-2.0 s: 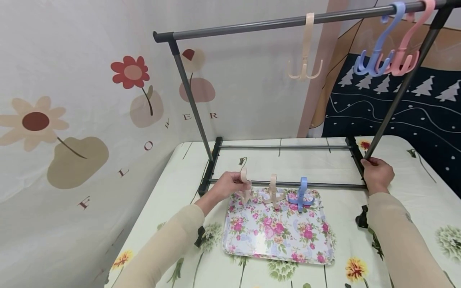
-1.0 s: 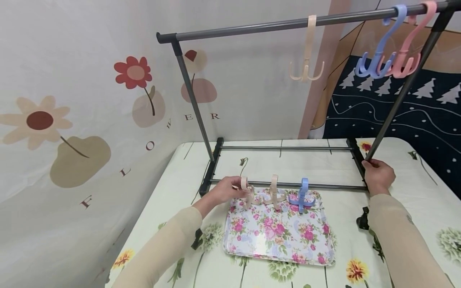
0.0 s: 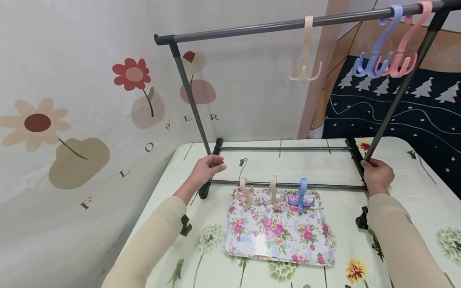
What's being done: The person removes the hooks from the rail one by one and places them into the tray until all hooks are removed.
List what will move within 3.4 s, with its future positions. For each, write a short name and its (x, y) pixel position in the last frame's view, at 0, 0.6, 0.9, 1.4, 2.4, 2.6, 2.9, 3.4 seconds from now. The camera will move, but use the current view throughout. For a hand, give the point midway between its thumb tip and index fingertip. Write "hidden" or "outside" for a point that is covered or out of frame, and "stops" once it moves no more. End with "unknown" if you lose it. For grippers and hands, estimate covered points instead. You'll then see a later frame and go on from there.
left hand: (218, 164) (201, 148) (196, 143) (199, 140) (203, 148) (203, 151) stops
right hand: (361, 161) (362, 161) (362, 161) (362, 160) (361, 161) (361, 161) (364, 158) (370, 146)

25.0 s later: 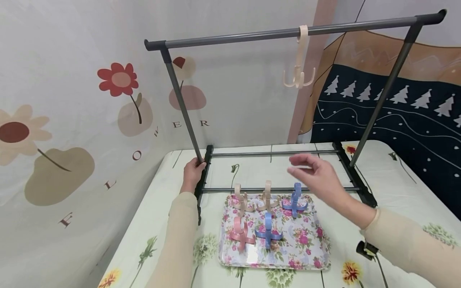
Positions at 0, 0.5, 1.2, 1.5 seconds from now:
right hand: (284, 165) (292, 123) (303, 70) unknown

